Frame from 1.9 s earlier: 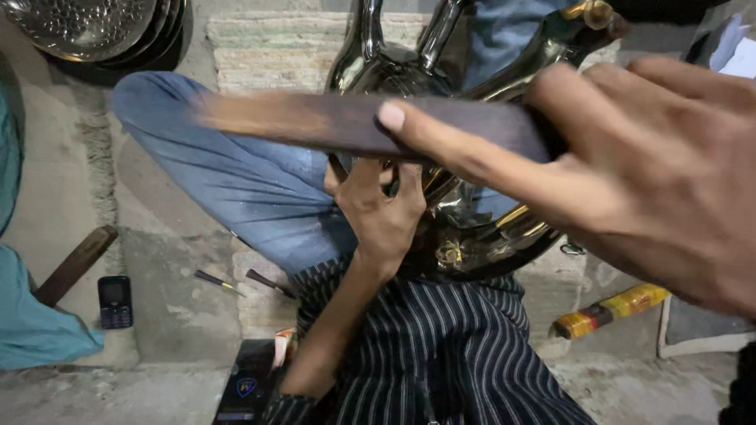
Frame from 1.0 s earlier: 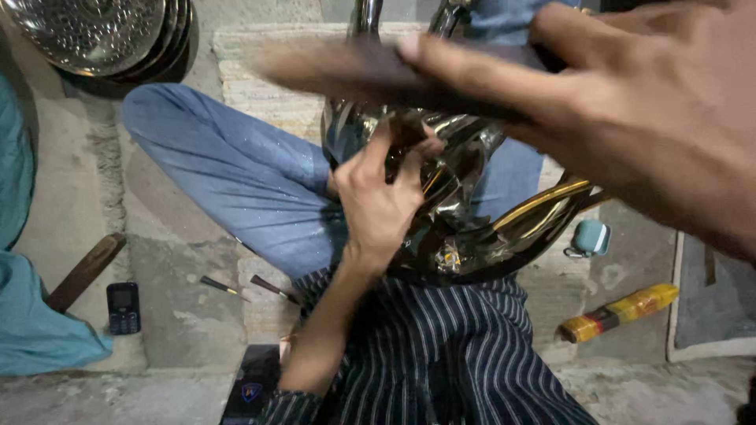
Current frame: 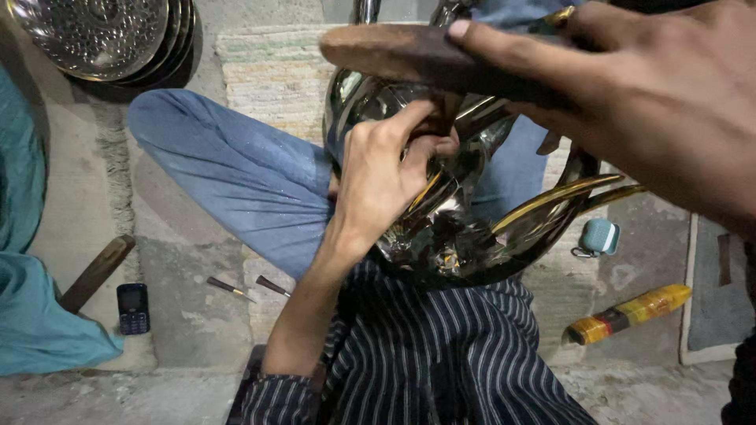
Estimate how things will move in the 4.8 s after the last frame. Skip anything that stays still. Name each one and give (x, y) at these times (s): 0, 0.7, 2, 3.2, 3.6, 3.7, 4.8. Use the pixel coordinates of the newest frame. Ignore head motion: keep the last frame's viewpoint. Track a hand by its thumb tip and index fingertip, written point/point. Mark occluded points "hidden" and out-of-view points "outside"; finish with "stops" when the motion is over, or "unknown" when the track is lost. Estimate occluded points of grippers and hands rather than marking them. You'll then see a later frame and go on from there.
flat wooden mallet stick: (455, 63) hidden (416, 99) (379, 155) (380, 150) (348, 139) (397, 121)
small metal chisel: (433, 120) (375, 128) (389, 163) (375, 200) (366, 200) (362, 193) (382, 174)
left hand: (432, 133)/(449, 107) (393, 134)/(398, 111) (402, 160)/(408, 146) (406, 178)/(386, 168) (400, 175)/(382, 162) (396, 169)/(382, 158) (400, 161)/(401, 150)
right hand: (532, 109)/(494, 28) (549, 80)/(514, 18) (564, 76)/(449, 45) (446, 144)/(322, 155) (485, 122)/(362, 113) (487, 126)/(380, 95) (504, 150)/(416, 113)

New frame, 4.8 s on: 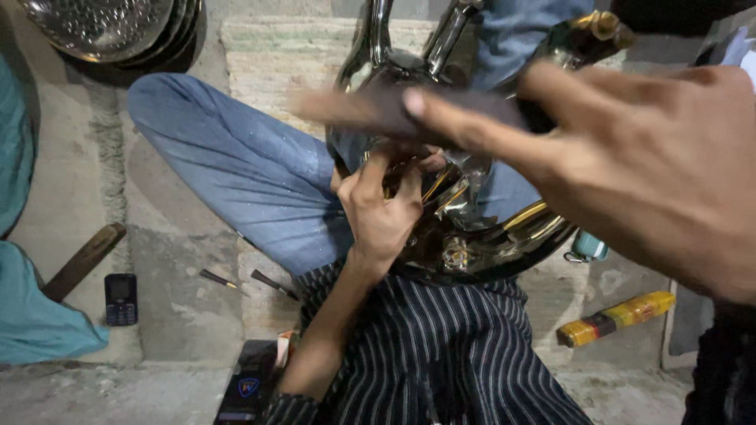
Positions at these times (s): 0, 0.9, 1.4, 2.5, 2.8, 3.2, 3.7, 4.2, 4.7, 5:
flat wooden mallet stick: (419, 116) (432, 73) (489, 51) (552, 30) (441, 97) (364, 77) (366, 83) (383, 152) (381, 179) (350, 182)
small metal chisel: (396, 169) (422, 138) (453, 121) (430, 125) (428, 144) (411, 156) (404, 160) (385, 192) (375, 177) (368, 168)
left hand: (414, 156)/(417, 146) (421, 151)/(436, 122) (446, 136)/(461, 111) (426, 142)/(443, 114) (414, 150)/(439, 123) (413, 167)/(427, 137) (407, 174)/(418, 144) (405, 183)/(398, 181) (412, 206)/(396, 185) (413, 187)/(397, 174)
right hand: (523, 149)/(442, 108) (528, 127)/(479, 57) (553, 139)/(522, 59) (569, 97)/outside (516, 139)/(477, 70) (479, 143)/(426, 74) (488, 144)/(418, 102) (498, 162)/(392, 158) (500, 176)/(371, 186) (493, 175)/(365, 184)

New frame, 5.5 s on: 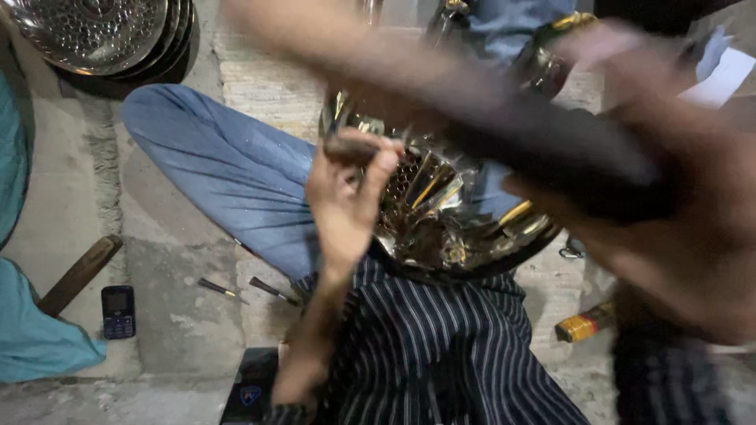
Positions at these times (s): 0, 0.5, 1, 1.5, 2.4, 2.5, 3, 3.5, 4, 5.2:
flat wooden mallet stick: (455, 100) (689, 139) (513, 119) (514, 92) (541, 162) (569, 152) (614, 148) (609, 156) (526, 169) (525, 191)
small metal chisel: (351, 153) (417, 144) (425, 143) (441, 135) (459, 147) (467, 146) (477, 150) (469, 151) (466, 158) (454, 165)
left hand: (388, 162)/(376, 150) (430, 157)/(431, 126) (429, 159)/(433, 123) (435, 153)/(445, 121) (446, 159)/(472, 125) (442, 164)/(480, 126) (460, 167)/(494, 141) (457, 170)/(480, 141) (451, 172)/(481, 148) (449, 175)/(464, 166)
right hand: (533, 198)/(556, 82) (586, 237)/(703, 179) (576, 194)/(568, 132) (580, 210)/(575, 119) (565, 252)/(587, 184) (579, 246)/(634, 172) (601, 247)/(691, 156) (590, 235)/(692, 148) (559, 284)/(579, 192) (557, 279)/(577, 200)

